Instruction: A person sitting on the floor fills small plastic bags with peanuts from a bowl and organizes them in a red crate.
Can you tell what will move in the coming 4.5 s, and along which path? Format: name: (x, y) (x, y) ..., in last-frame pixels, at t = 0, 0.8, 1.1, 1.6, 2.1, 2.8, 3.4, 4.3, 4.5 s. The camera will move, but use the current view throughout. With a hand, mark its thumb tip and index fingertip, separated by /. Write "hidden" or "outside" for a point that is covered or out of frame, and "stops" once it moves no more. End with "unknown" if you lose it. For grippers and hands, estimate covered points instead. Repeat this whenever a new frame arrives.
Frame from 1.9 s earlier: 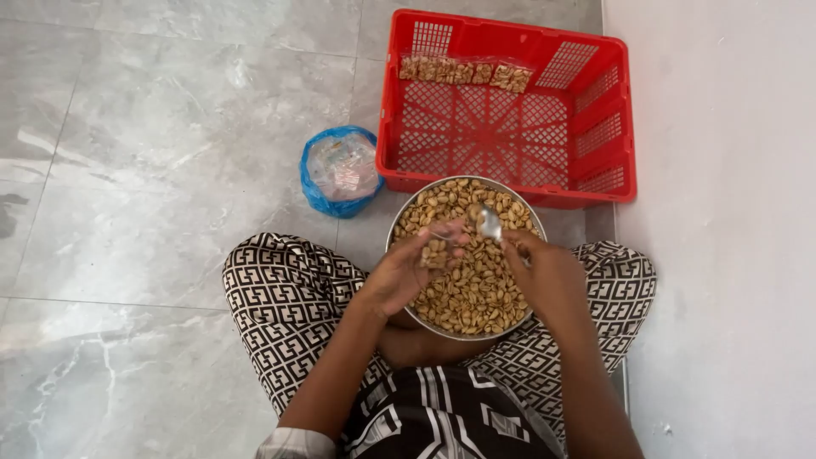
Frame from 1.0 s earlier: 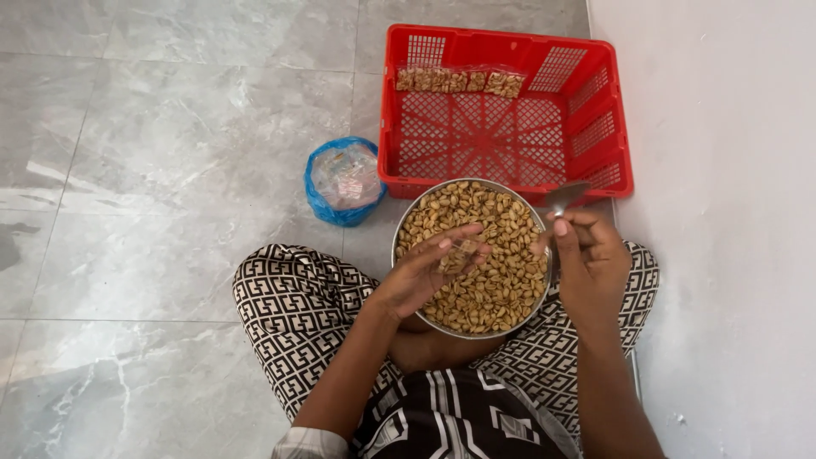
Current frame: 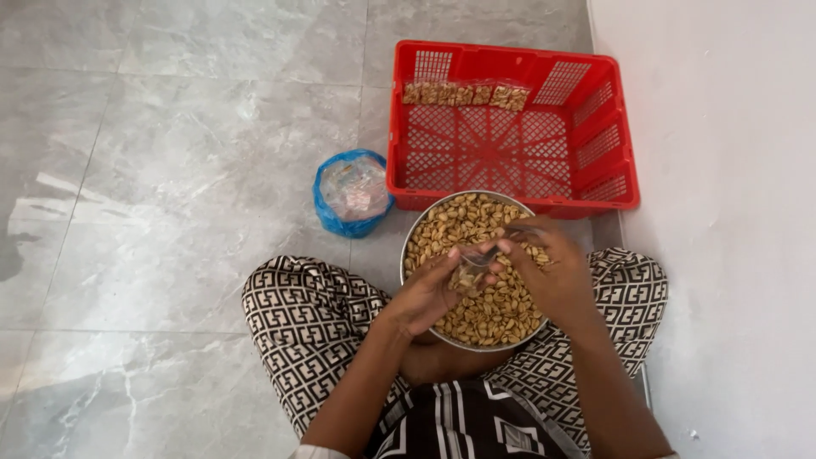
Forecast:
metal spoon: (501, 246) (516, 265) (521, 268) (532, 274) stops
small clear bag of peanuts: (469, 273) (472, 243) (480, 249) (475, 248) (486, 250) (484, 254) (485, 257) (490, 258) (491, 254)
left hand: (458, 248)/(488, 247) (481, 261)/(467, 241) (489, 270)/(476, 241) (486, 262)/(473, 240) (484, 267)/(477, 246) (486, 268)/(481, 254) (490, 269)/(483, 255) (489, 266)/(482, 242) (480, 263)/(476, 258)
right hand: (508, 241)/(509, 232) (506, 248)/(497, 241) (485, 256)/(479, 250) (470, 265)/(472, 250) (494, 259)/(486, 256) (483, 265)/(485, 259) (487, 262)/(489, 262) (490, 259)/(481, 262) (491, 256)/(478, 250)

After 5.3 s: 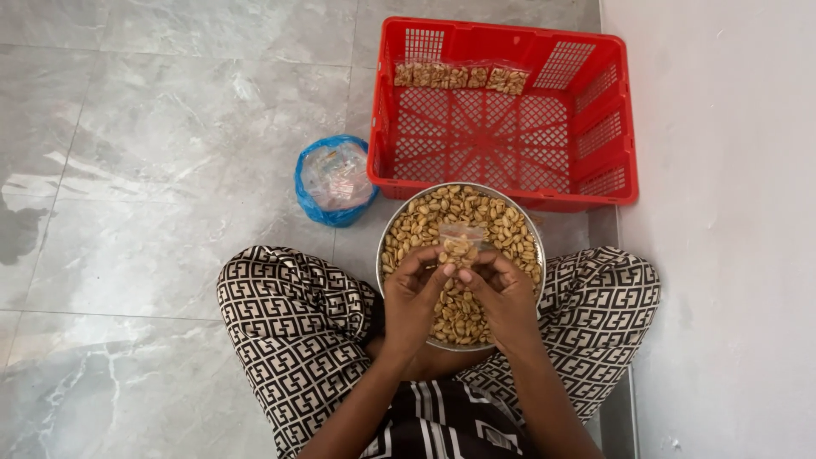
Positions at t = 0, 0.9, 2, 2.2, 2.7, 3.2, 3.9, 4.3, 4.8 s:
small clear bag of peanuts: (460, 246) (476, 249) (467, 266) (460, 271) (462, 273) (457, 276) (458, 271) (457, 274) (440, 252)
left hand: (455, 267)/(450, 248) (459, 264)/(452, 244) (464, 268)/(460, 257) (466, 261)/(460, 260) (447, 257)/(463, 271) (443, 257)/(466, 267) (438, 254)/(465, 266) (445, 258)/(464, 268) (421, 252)/(442, 235)
right hand: (465, 267)/(461, 267) (482, 256)/(469, 248) (478, 249)/(470, 254) (468, 251)/(459, 268) (473, 253)/(467, 269) (456, 259)/(454, 261) (477, 253)/(450, 251) (474, 250)/(451, 248) (446, 263)/(461, 231)

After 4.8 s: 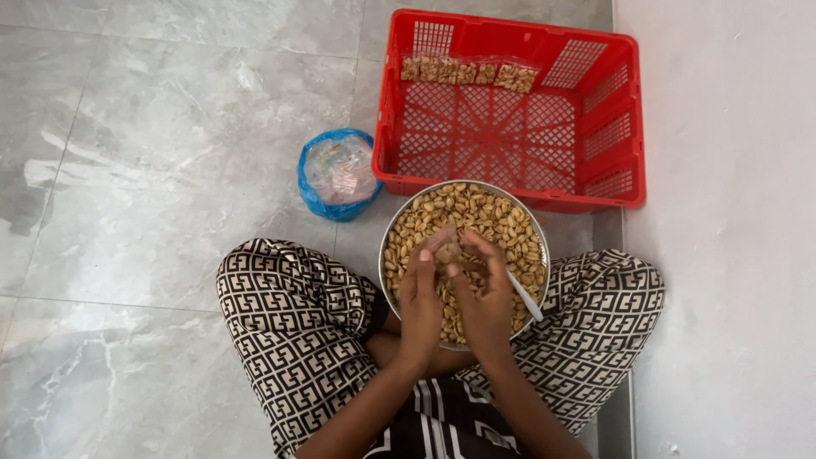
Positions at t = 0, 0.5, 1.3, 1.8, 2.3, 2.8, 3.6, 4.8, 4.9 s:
small clear bag of peanuts: (445, 250) (456, 269) (461, 265) (460, 269) (454, 271) (444, 260) (457, 265) (455, 269) (450, 268)
left hand: (426, 250)/(447, 233) (454, 249)/(448, 233) (448, 248)/(453, 252) (456, 248)/(455, 258) (446, 251)/(454, 260) (416, 242)/(427, 251) (438, 250)/(449, 264) (440, 255)/(444, 267) (437, 252)/(441, 264)
right hand: (451, 262)/(466, 229) (463, 255)/(449, 237) (487, 245)/(458, 259) (485, 245)/(454, 259) (464, 247)/(453, 266) (464, 257)/(451, 248) (471, 253)/(460, 238) (468, 262)/(459, 272) (468, 259)/(457, 275)

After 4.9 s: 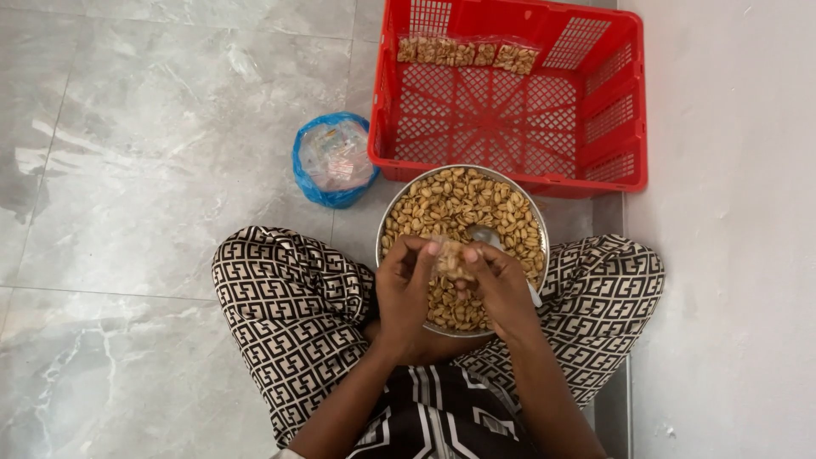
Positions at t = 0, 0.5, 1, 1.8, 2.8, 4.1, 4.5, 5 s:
small clear bag of peanuts: (450, 259) (449, 256) (435, 250) (452, 259) (455, 259) (451, 260) (448, 257) (445, 253)
left hand: (436, 243)/(441, 255) (428, 240)/(436, 254) (420, 238)/(416, 229) (447, 238)/(450, 242) (452, 234)/(452, 246) (443, 239)/(445, 245) (443, 239)/(444, 248) (430, 236)/(435, 246)
right hand: (469, 250)/(457, 266) (476, 249)/(466, 276) (446, 271)/(451, 225) (452, 255)/(468, 299) (436, 272)/(446, 303) (435, 258)/(429, 289) (432, 281)/(428, 296) (439, 272)/(431, 292)

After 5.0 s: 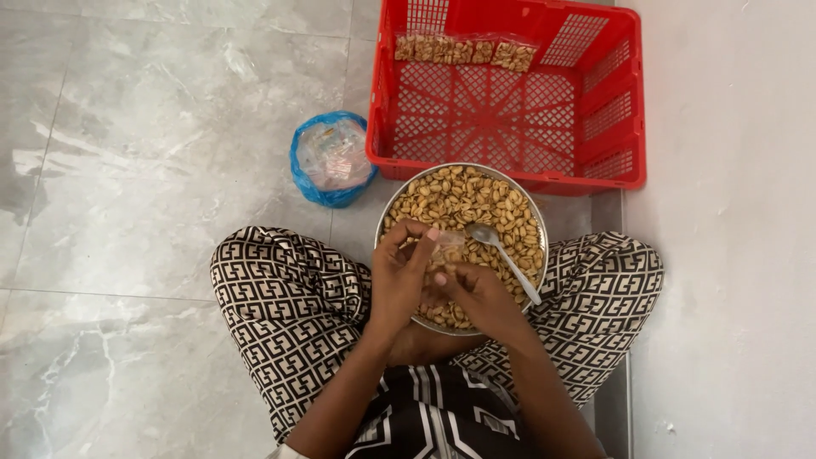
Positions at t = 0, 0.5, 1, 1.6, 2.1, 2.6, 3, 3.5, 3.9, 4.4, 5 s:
small clear bag of peanuts: (445, 251) (460, 261) (456, 259) (456, 252) (458, 252) (460, 254) (458, 256) (460, 254) (465, 244) (450, 246) (454, 244)
left hand: (430, 233)/(434, 243) (453, 243)/(461, 249) (452, 241)/(456, 244) (436, 231)/(455, 240) (450, 234)/(443, 218) (447, 236)/(453, 239) (452, 238)/(458, 244) (444, 235)/(455, 237) (463, 257)/(455, 243) (438, 237)/(445, 231) (436, 239)/(439, 222)
right hand: (439, 270)/(431, 290) (470, 238)/(462, 252) (463, 235)/(454, 246) (481, 236)/(463, 227) (470, 236)/(458, 220) (480, 236)/(464, 248) (471, 235)/(459, 246) (481, 238)/(461, 247) (496, 229)/(484, 238) (474, 241)/(467, 245) (479, 240)/(470, 243)

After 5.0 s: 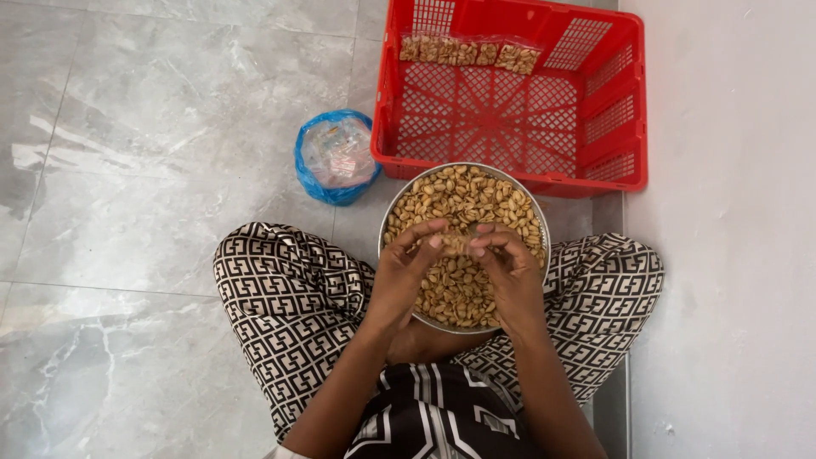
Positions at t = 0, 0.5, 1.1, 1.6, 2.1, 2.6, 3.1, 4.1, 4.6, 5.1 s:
small clear bag of peanuts: (455, 244) (453, 248) (457, 253) (455, 248) (457, 249) (450, 251) (445, 252) (464, 261) (460, 258) (462, 251)
left hand: (437, 239)/(440, 221) (445, 246)/(434, 209) (442, 246)/(442, 240) (430, 237)/(439, 231) (443, 246)/(430, 208) (446, 247)/(442, 238) (455, 249)/(444, 232) (460, 266)/(455, 234) (452, 266)/(453, 259) (443, 242)/(448, 233)
right hand: (481, 241)/(472, 243) (478, 239)/(471, 243) (481, 239)/(473, 244) (481, 243)/(473, 242) (477, 244)/(471, 243) (472, 250)/(468, 249) (468, 252)/(463, 251) (483, 241)/(470, 235) (480, 245)/(474, 250) (484, 238)/(476, 237)

